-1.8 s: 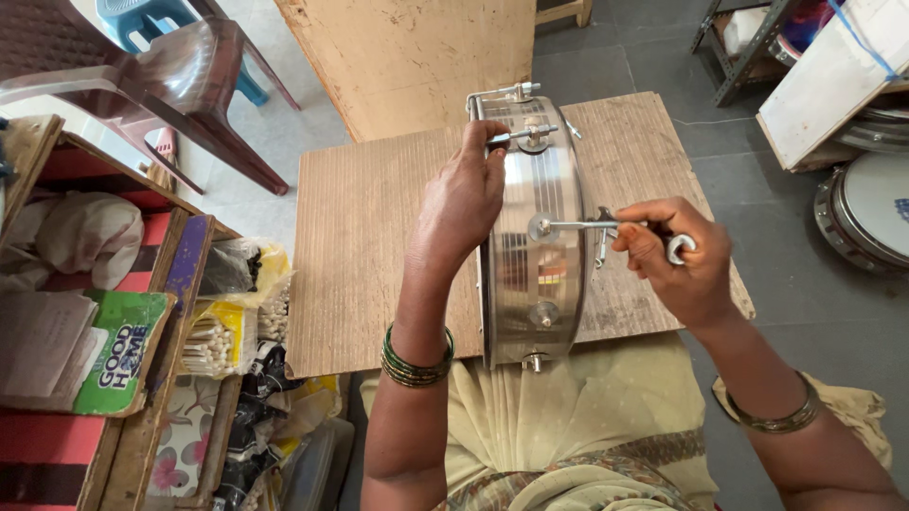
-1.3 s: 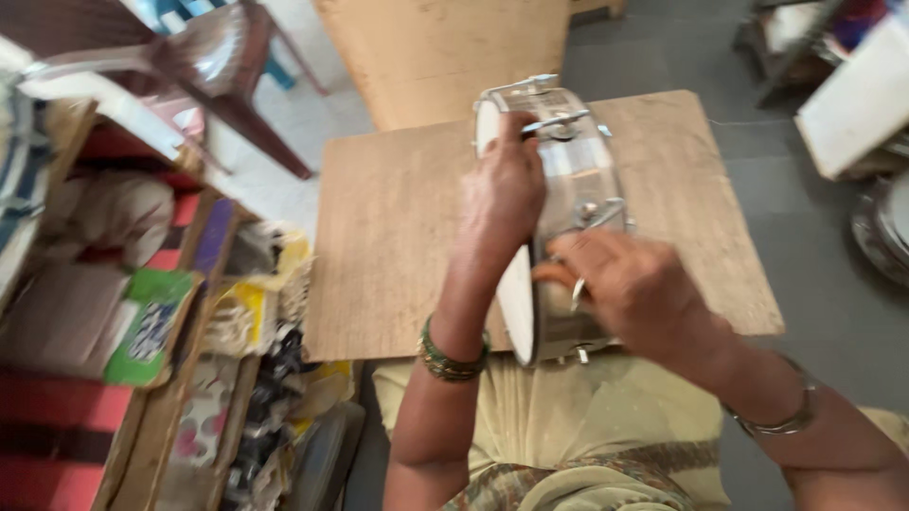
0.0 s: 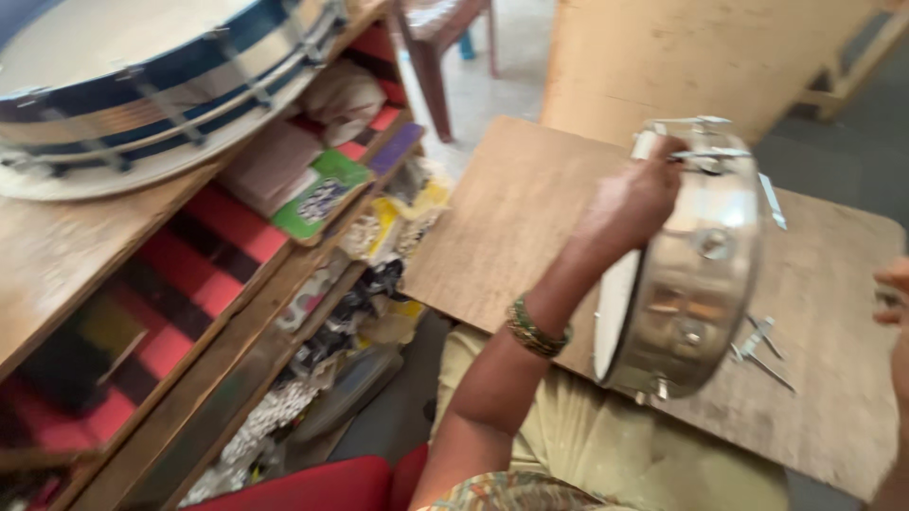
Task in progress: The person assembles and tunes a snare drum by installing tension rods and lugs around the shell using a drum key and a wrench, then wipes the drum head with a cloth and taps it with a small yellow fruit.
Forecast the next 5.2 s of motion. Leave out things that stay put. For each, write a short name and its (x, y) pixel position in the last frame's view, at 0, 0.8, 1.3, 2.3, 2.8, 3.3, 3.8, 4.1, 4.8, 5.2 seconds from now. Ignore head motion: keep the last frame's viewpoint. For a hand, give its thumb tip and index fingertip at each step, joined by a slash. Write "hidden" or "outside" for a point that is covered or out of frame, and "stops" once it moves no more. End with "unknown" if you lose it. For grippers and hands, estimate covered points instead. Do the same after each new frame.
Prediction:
steel snare drum with white head: (679, 263) (663, 250) (659, 240) (663, 235) (660, 247) (671, 242) (675, 240) (678, 243) (693, 245) (705, 254)
steel open-ended wrench: (889, 298) (722, 222) (732, 218) (736, 226) (738, 230) (738, 222) (736, 224) (730, 225) (740, 223) (741, 220)
white and pink cloth bag: (345, 99) (345, 99) (362, 105) (395, 114) (456, 179) (489, 245) (503, 233) (535, 198) (492, 249) (488, 253)
left hand: (677, 165)/(683, 146) (587, 197)/(569, 166) (402, 146)/(380, 132) (410, 114)/(363, 82) (445, 244)/(422, 222) (438, 275)/(432, 276) (492, 213)/(502, 215) (485, 177)/(491, 178) (450, 255)/(453, 250) (521, 310)/(506, 324)
right hand: (893, 282)/(879, 288) (698, 218)/(713, 218) (711, 219)/(712, 218) (725, 221)/(726, 218) (710, 215)/(719, 224) (711, 221)/(724, 218) (711, 211)/(719, 208) (702, 212)/(715, 218) (715, 210)/(726, 216) (720, 211)/(730, 212)

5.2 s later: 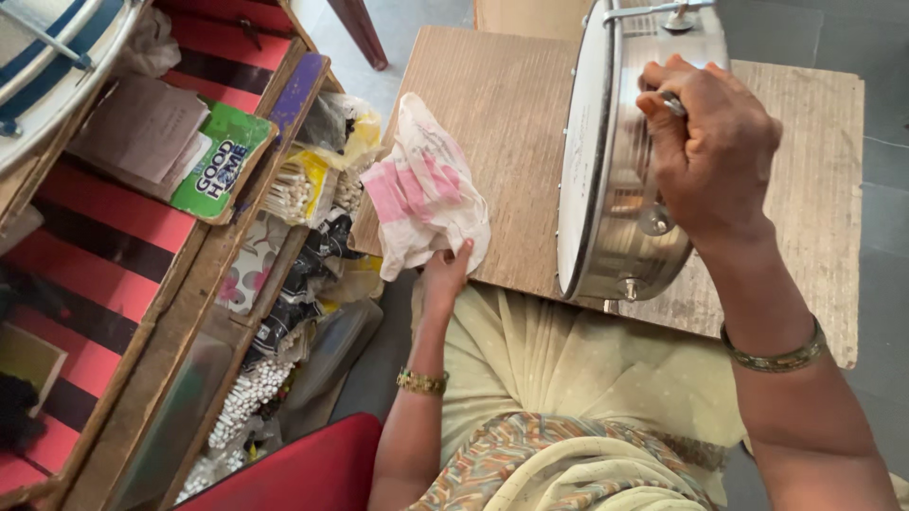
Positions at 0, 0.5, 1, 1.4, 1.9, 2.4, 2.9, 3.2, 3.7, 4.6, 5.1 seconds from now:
steel snare drum with white head: (635, 153) (650, 158) (640, 150) (620, 143) (621, 147) (624, 151) (627, 154) (627, 152) (637, 156) (629, 163) (621, 168)
steel open-ended wrench: (672, 104) (678, 104) (678, 104) (668, 107) (674, 114) (672, 117) (673, 118) (673, 118) (675, 117) (704, 104) (697, 93)
white and pink cloth bag: (423, 192) (436, 167) (422, 177) (418, 193) (421, 183) (408, 190) (431, 194) (419, 219) (419, 203) (391, 209) (393, 207)
left hand: (469, 245)/(458, 263) (404, 111)/(401, 122) (385, 160)/(368, 160) (386, 194)/(386, 203) (418, 188)/(385, 188) (406, 162)/(403, 180) (427, 169)/(439, 184) (444, 172)/(455, 186) (424, 172)/(443, 178) (366, 185)/(385, 179) (380, 197)/(393, 193)
right hand: (646, 97)/(658, 95) (654, 95)/(667, 98) (652, 97)/(665, 95) (639, 96)/(652, 98) (640, 102)/(655, 100) (634, 103)/(654, 105) (638, 104)/(656, 110) (638, 103)/(655, 108) (645, 103)/(659, 103) (671, 105)/(672, 98) (672, 99)/(667, 92)

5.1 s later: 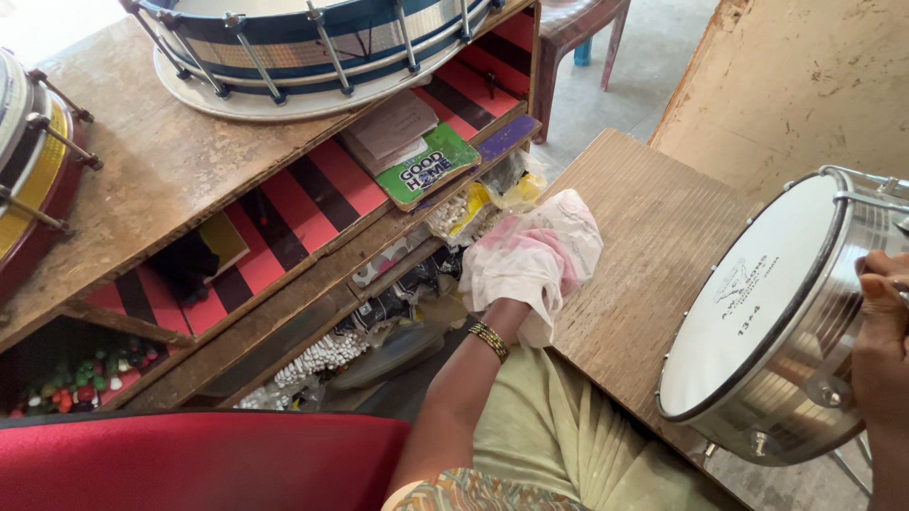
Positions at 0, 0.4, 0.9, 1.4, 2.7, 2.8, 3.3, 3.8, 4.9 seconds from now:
steel snare drum with white head: (788, 319) (792, 317) (792, 314) (800, 310) (793, 307) (795, 304) (793, 300) (791, 317) (873, 355)
white and pink cloth bag: (531, 260) (529, 262) (536, 258) (504, 280) (365, 189) (355, 185) (344, 184) (327, 185) (327, 185)
small yellow-green fruit: hidden hidden hidden hidden hidden hidden hidden (238, 244) (728, 372)
left hand: (535, 248)/(543, 249) (527, 252)/(533, 253) (526, 234)/(527, 234) (496, 249)/(494, 247) (349, 132)/(328, 133) (325, 125)/(303, 126) (263, 163)/(236, 168) (244, 208)/(211, 226) (690, 304)/(762, 351)
right hand: (871, 283)/(865, 276) (860, 280)/(863, 274) (864, 274)/(875, 277) (893, 287)/(885, 280) (889, 287)/(887, 279) (881, 284)/(881, 278) (861, 279)/(863, 280) (859, 278)/(861, 284) outside

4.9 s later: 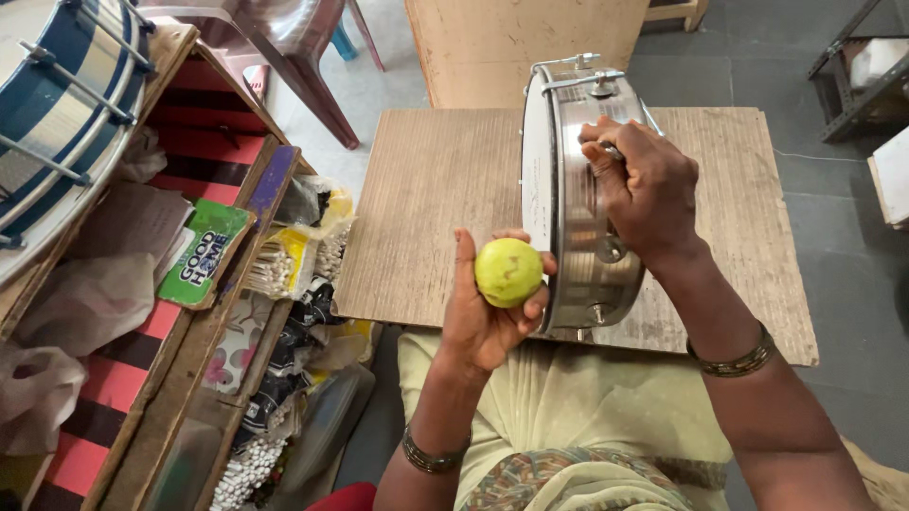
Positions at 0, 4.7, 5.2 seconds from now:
steel snare drum with white head: (582, 199) (551, 196) (552, 197)
small yellow-green fruit: (508, 273) (399, 319) (92, 326)
left hand: (455, 234)/(519, 241) (425, 345)/(374, 286) (132, 302)/(70, 339)
right hand: (586, 143)/(596, 142) (595, 170)/(599, 168) unknown

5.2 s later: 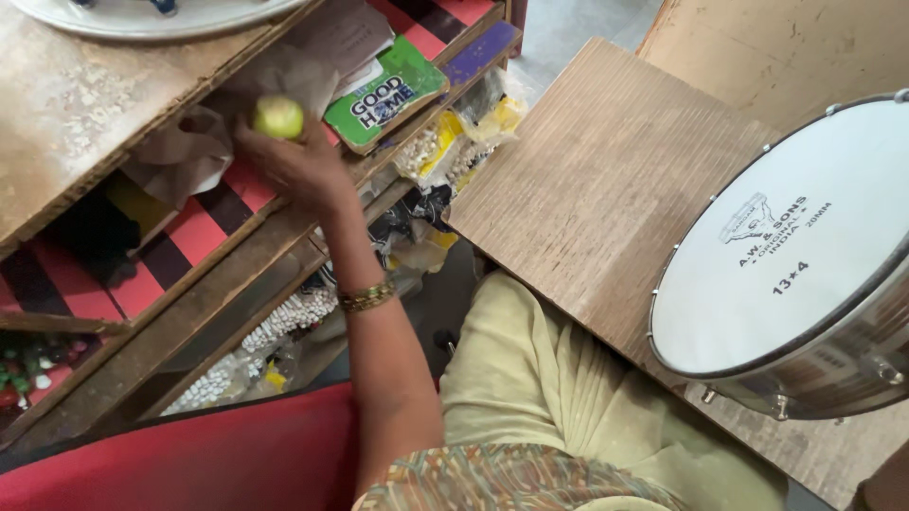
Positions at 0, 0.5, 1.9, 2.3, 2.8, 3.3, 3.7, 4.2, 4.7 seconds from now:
steel snare drum with white head: (812, 253) (815, 255) (815, 264) (872, 286) (907, 329) outside outside outside outside
small yellow-green fruit: (278, 118) (284, 127) (284, 148) stops
left hand: (319, 115)/(257, 119) (330, 125)/(234, 124) outside outside outside outside outside outside outside

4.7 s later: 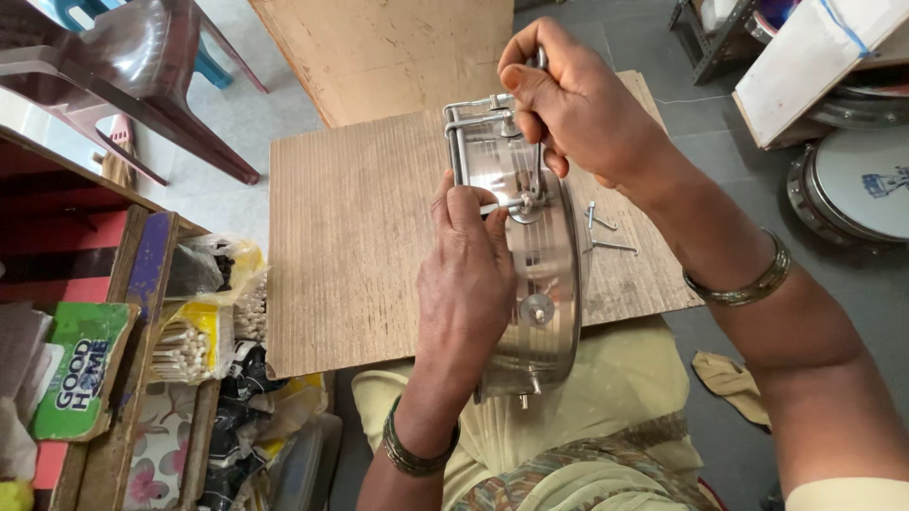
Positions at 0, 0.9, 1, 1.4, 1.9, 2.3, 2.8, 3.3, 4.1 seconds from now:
steel open-ended wrench: (540, 128) (550, 116) (536, 125) (545, 212) (566, 113) (542, 129) (632, 129) (532, 129) (569, 119)
left hand: (504, 208)/(480, 201) (500, 205)/(476, 197) (504, 207)/(480, 199) (504, 194)/(480, 191) (503, 205)/(479, 198) (509, 203)/(484, 195) (486, 189)/(462, 182) (505, 211)/(483, 199) (489, 219)/(466, 210)
right hand: (507, 67)/(505, 80) (538, 57)/(528, 51) (510, 68)/(505, 71) (537, 247)/(532, 255) (559, 57)/(550, 48) (518, 81)/(515, 81) (669, 102)/(671, 90) (503, 79)/(498, 83) (568, 61)/(555, 46)

